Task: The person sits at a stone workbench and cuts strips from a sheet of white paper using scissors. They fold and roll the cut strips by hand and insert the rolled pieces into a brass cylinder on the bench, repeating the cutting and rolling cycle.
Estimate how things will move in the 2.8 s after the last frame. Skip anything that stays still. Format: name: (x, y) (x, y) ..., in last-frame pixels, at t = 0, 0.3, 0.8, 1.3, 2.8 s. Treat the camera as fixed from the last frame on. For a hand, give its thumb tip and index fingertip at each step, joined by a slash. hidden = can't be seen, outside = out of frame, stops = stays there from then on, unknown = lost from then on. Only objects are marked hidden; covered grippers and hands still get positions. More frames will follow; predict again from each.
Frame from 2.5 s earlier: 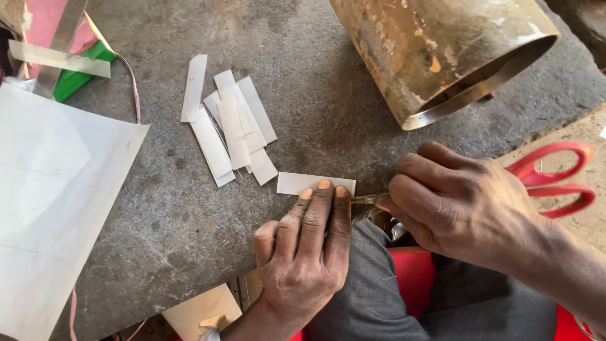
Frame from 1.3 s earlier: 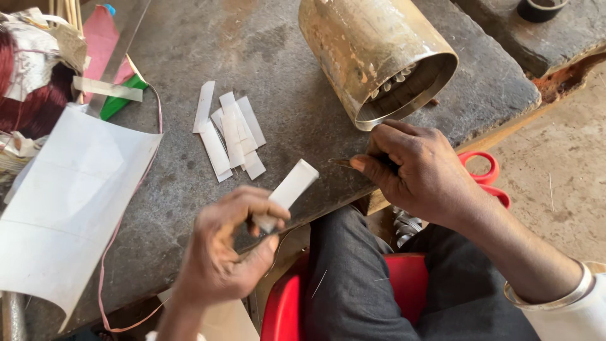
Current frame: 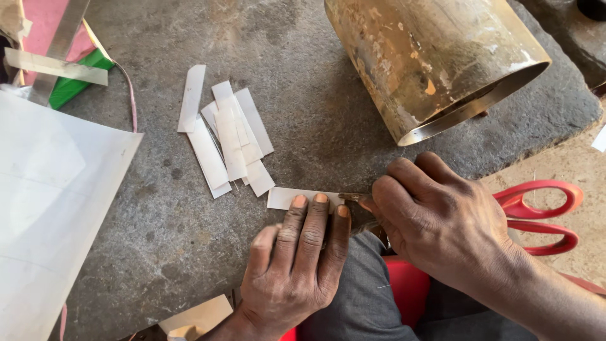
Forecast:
red-handled scissors: (473, 210) (473, 210) (472, 210) (400, 224) (332, 166)
white paper strip: (305, 200) (305, 199) (304, 197) (309, 267) hidden
brass cylinder: (436, 62) (436, 62) (436, 62) (436, 62) (403, 52)
left hand: (338, 237)/(339, 208) (329, 231)/(328, 204) (332, 228)/(327, 205) (320, 316)/(326, 306) outside
right hand: (374, 205)/(390, 201) (370, 203)/(396, 200) (369, 211)/(395, 205) (316, 228)/(315, 215) (438, 98)/(454, 90)

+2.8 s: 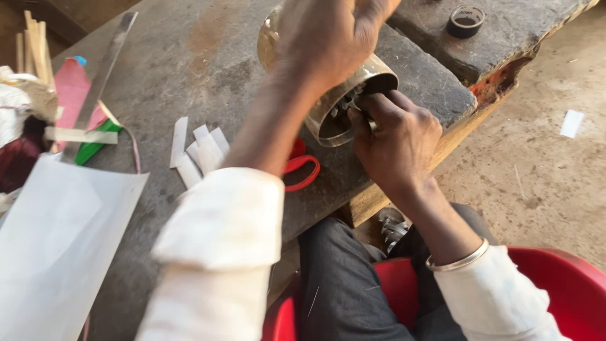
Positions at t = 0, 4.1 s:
left hand: outside/(383, 5) (287, 46)/(277, 46)
right hand: (353, 110)/(362, 102) (382, 100)/(389, 99)

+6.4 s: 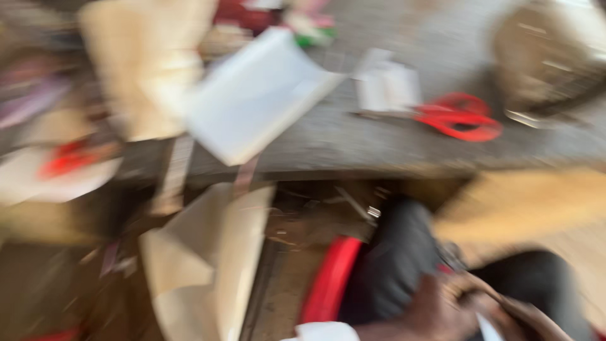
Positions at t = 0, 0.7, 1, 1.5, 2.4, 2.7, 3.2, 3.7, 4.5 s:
white paper strip: (488, 327) (471, 333) (467, 320) (476, 328) (468, 340) outside outside (469, 340) (465, 320)
left hand: (487, 293)/(493, 292) (475, 306)/(474, 301) (468, 308)/(464, 306) (474, 313)/(472, 306) (481, 314)/(478, 315) (477, 313)/(481, 313) (478, 316)/(480, 314) (478, 309)/(478, 308) (472, 292)/(464, 290)

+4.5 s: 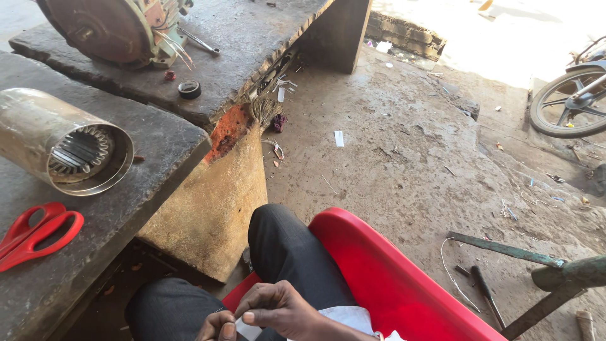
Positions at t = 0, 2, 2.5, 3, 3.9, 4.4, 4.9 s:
red-handled scissors: (14, 251) (129, 222) (136, 231) (175, 222) (159, 219) (165, 220) (160, 218)
white paper strip: (247, 329) hidden hidden outside (32, 306) (21, 303) (24, 303)
right hand: (246, 319)/(240, 316) (31, 251)/(8, 242) (60, 271)/(71, 254) (98, 256)/(103, 243) (61, 268)/(83, 250) (62, 268)/(84, 251) (73, 275)/(80, 257)

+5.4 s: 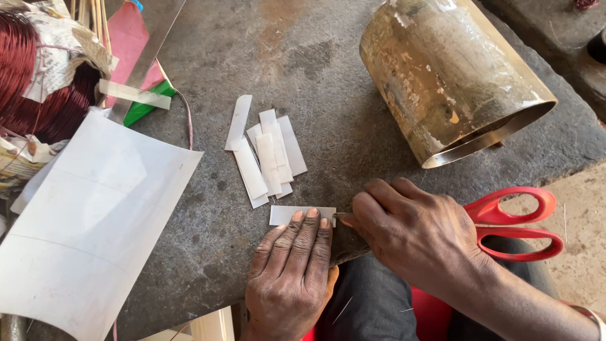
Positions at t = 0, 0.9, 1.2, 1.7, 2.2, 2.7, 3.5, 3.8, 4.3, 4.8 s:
red-handled scissors: (453, 224) (499, 235) (499, 241) (480, 239) (478, 234) (472, 237) (356, 258) (323, 234) (418, 207) (418, 207)
white paper strip: (303, 216) (317, 219) (325, 219) (317, 218) (316, 219) (316, 220) (310, 302) (308, 328) (401, 328) (466, 285)
left hand: (333, 254)/(325, 225) (296, 257)/(301, 250) (333, 224)/(308, 211) (341, 255)/(345, 230) (343, 252)/(343, 230) (342, 249)/(340, 230) (318, 332)/(317, 329) (287, 329)/(282, 324) (383, 311)/(381, 314) (434, 260)/(432, 256)
right hand: (348, 225)/(374, 220) (375, 200)/(407, 197) (369, 214)/(399, 206) (364, 232)/(391, 226) (363, 223)/(389, 219) (369, 242)/(384, 231) (256, 276)/(269, 253) (268, 322)/(260, 291) outside/(424, 324) (436, 283)/(454, 263)

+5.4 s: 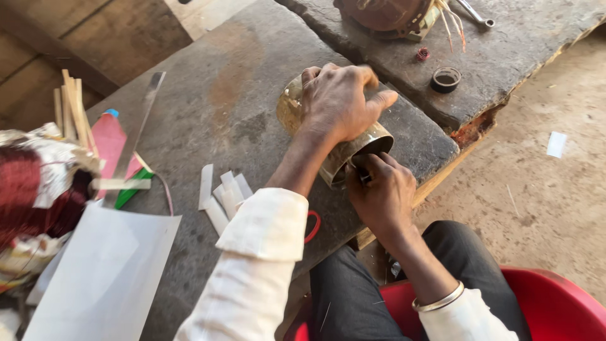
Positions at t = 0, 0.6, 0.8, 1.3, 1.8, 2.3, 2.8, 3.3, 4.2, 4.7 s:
brass cylinder: (335, 131) (339, 131) (339, 130) (339, 131) (339, 130) (338, 130) (338, 131) (339, 131) (322, 134) (321, 136)
left hand: (394, 92)/(377, 79) (394, 102)/(373, 94) (393, 102)/(374, 93) (389, 101)/(374, 93) (387, 99)/(373, 93) (385, 99)/(371, 95) (386, 97)/(372, 90) (346, 54)/(333, 53) (315, 98)/(318, 103) (315, 103)/(317, 107)

